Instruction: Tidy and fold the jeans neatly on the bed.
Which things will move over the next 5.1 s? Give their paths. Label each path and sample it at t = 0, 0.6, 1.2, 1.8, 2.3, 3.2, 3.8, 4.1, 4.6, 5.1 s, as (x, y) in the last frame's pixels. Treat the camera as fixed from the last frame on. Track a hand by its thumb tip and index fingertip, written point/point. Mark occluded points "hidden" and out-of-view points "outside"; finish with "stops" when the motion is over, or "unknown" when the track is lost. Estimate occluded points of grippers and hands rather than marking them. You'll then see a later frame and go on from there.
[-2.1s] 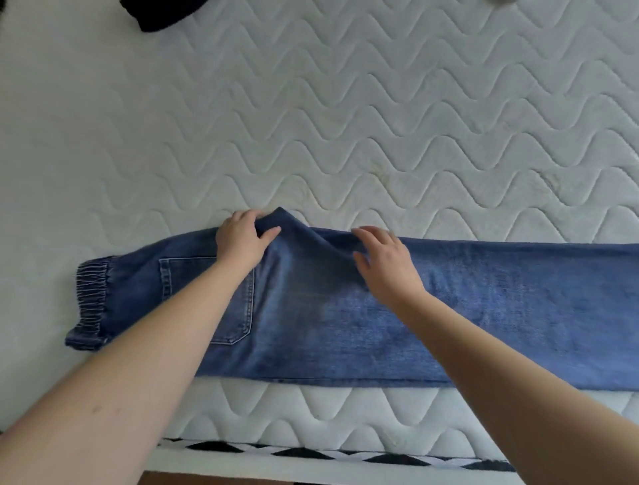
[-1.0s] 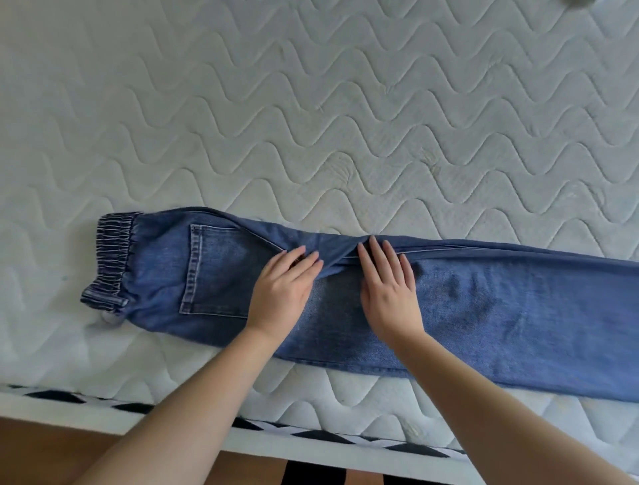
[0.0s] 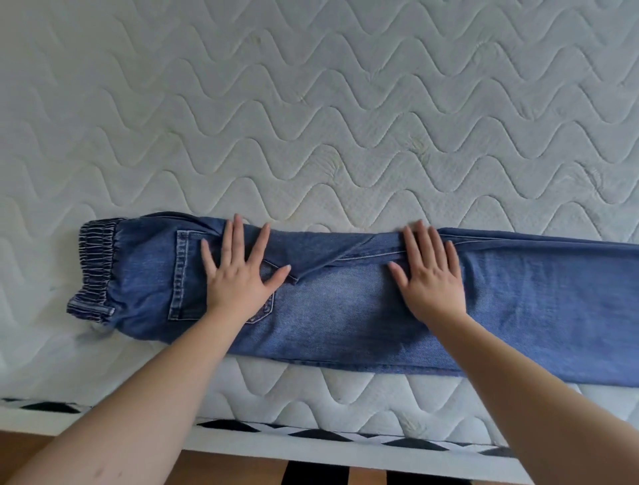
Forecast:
blue jeans: (349, 302) (366, 304) (372, 305) (473, 290) (504, 300) (342, 301) (286, 301) (291, 300) (301, 297) (306, 296)
left hand: (285, 266)/(262, 223) (320, 274)/(319, 240) (507, 298)/(526, 268) (599, 327)/(628, 298) (618, 293)/(635, 279) (316, 287)/(314, 255) (261, 267)/(282, 262) (290, 253)/(286, 250) (292, 256)/(288, 255) (290, 310)/(267, 277)
right hand: (393, 263)/(411, 230) (387, 268)/(400, 235) (587, 310)/(608, 288) outside outside (399, 275)/(413, 227) (296, 284)/(311, 245) (325, 294)/(314, 262) (351, 319)/(347, 284) (391, 330)/(391, 293)

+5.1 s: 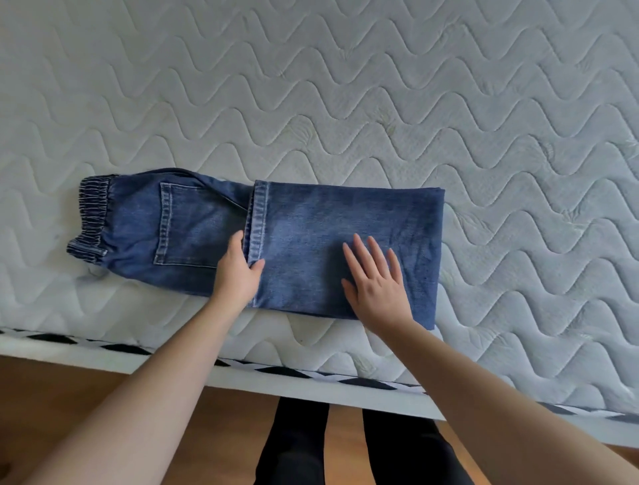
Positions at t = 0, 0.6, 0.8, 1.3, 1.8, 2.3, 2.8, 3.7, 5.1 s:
blue jeans: (275, 248) (261, 240) (269, 246) (264, 244) (262, 245) (254, 250) (243, 241) (324, 251) (345, 254)
left hand: (261, 261)/(242, 232) (332, 232)/(334, 200) (294, 227)/(288, 194) (300, 286)/(297, 255) (233, 263)/(231, 242) (113, 218)/(87, 204) (102, 218)/(100, 208) (374, 237)/(359, 184) (344, 207)/(344, 186)
right hand: (349, 281)/(352, 248) (368, 231)/(372, 200) (409, 228)/(429, 194) (355, 293)/(358, 261) (293, 255)/(295, 222) (244, 241)/(256, 196) (243, 241)/(256, 194) (397, 217)/(379, 214) (388, 240)/(398, 203)

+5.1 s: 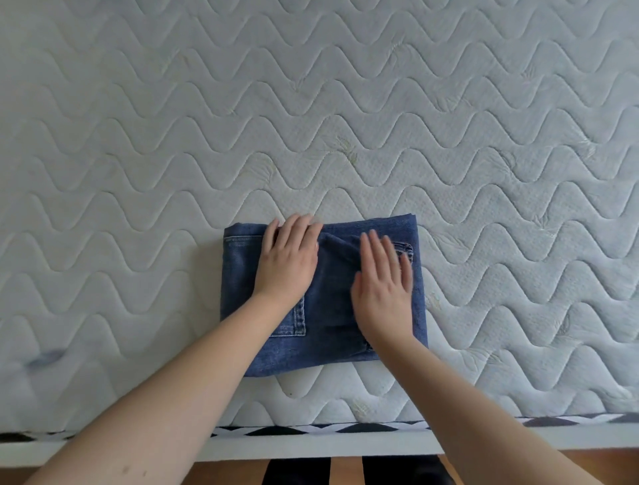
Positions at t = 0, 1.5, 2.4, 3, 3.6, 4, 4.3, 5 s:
left hand: (316, 245)/(314, 223) (262, 284)/(252, 276) unknown
right hand: (366, 275)/(372, 236) (365, 287)/(400, 276) unknown

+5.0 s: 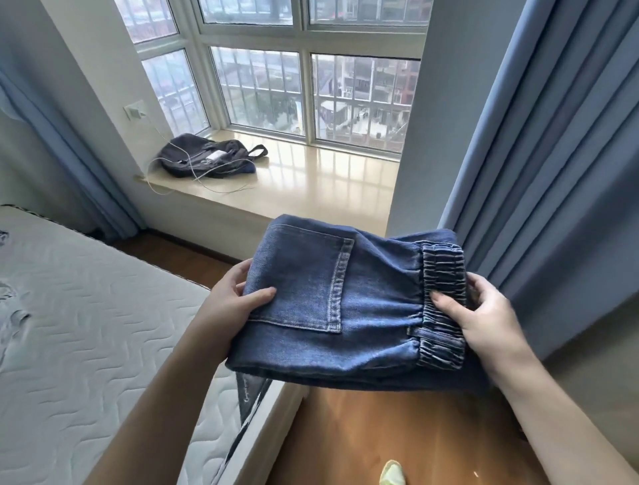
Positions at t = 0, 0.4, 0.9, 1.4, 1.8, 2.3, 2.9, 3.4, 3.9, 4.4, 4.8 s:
blue jeans: (354, 305) (379, 227) (303, 188) (260, 170) (237, 166) (189, 181) (125, 204) (100, 236) (87, 296) (93, 305) (96, 304)
left hand: (274, 292)/(267, 260) (301, 247)/(288, 226) (250, 221)/(233, 208) (214, 198)/(202, 192) (201, 200)/(188, 194) (156, 214)/(140, 211) (96, 242)/(73, 244) (73, 280)/(49, 284) (56, 341)/(34, 344) (39, 331)/(46, 345) (45, 335)/(35, 348)
right hand: (431, 295)/(443, 276) (418, 231)/(424, 215) (341, 194)/(344, 179) (293, 178)/(295, 168) (260, 167)/(261, 160) (211, 176)/(210, 171) (147, 195)/(145, 189) (127, 230)/(128, 228) (122, 283)/(124, 283) (109, 292)/(113, 276) (114, 289)/(116, 277)

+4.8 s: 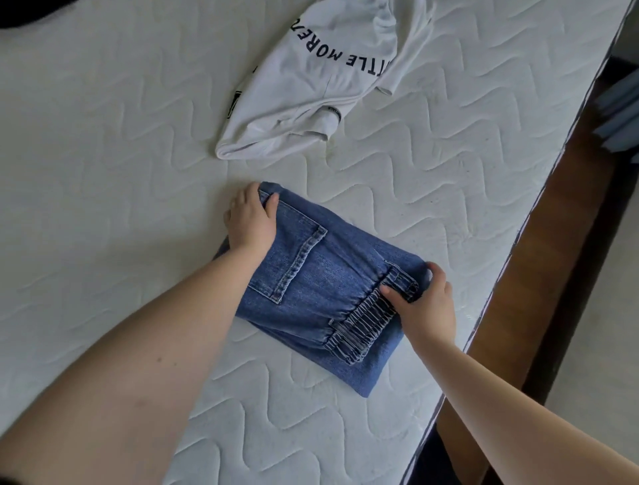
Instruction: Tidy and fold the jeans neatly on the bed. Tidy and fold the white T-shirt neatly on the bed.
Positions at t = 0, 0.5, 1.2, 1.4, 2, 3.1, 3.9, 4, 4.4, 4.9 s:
blue jeans: (319, 285) (311, 280) (313, 276) (307, 275) stops
left hand: (273, 197)/(257, 188) (315, 300)/(299, 273) (356, 382)/(334, 342) (339, 383)/(318, 346) unknown
right hand: (380, 286)/(428, 262) (357, 279)/(356, 246) (372, 348)/(366, 310) (373, 358)/(363, 307) unknown

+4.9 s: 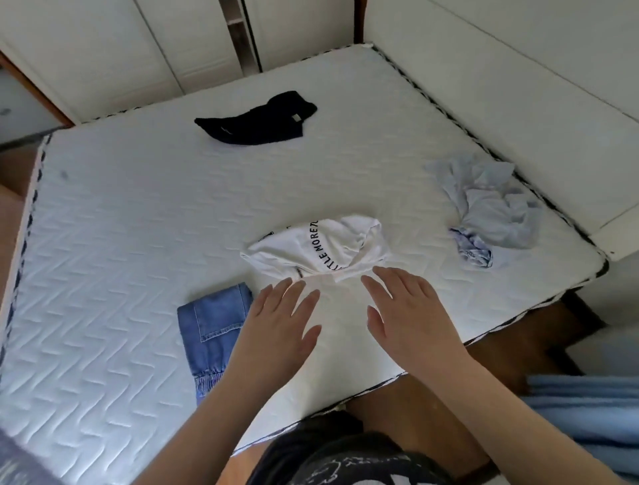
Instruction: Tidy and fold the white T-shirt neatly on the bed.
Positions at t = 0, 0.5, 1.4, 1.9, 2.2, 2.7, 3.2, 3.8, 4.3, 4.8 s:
white T-shirt with black lettering: (319, 248) (319, 248) (319, 248) (318, 250) (332, 260) (341, 263) (326, 217) (313, 207) (334, 227) (330, 211)
left hand: (314, 322)/(308, 299) (309, 279)/(305, 254) (363, 261)/(360, 234) (348, 252)/(348, 243) (345, 259)/(344, 255) (332, 211)/(331, 204) (263, 187)/(272, 184) (246, 128)/(266, 117) (291, 177)/(292, 173) (291, 135)/(300, 149)
right hand: (376, 311)/(373, 282) (365, 261)/(361, 240) (375, 254)/(374, 232) (372, 248)/(371, 247) (373, 253)/(373, 254) (368, 246)/(368, 240) (358, 153)/(362, 163) (365, 188)/(375, 183) (337, 143)/(328, 157) (336, 116)/(332, 116)

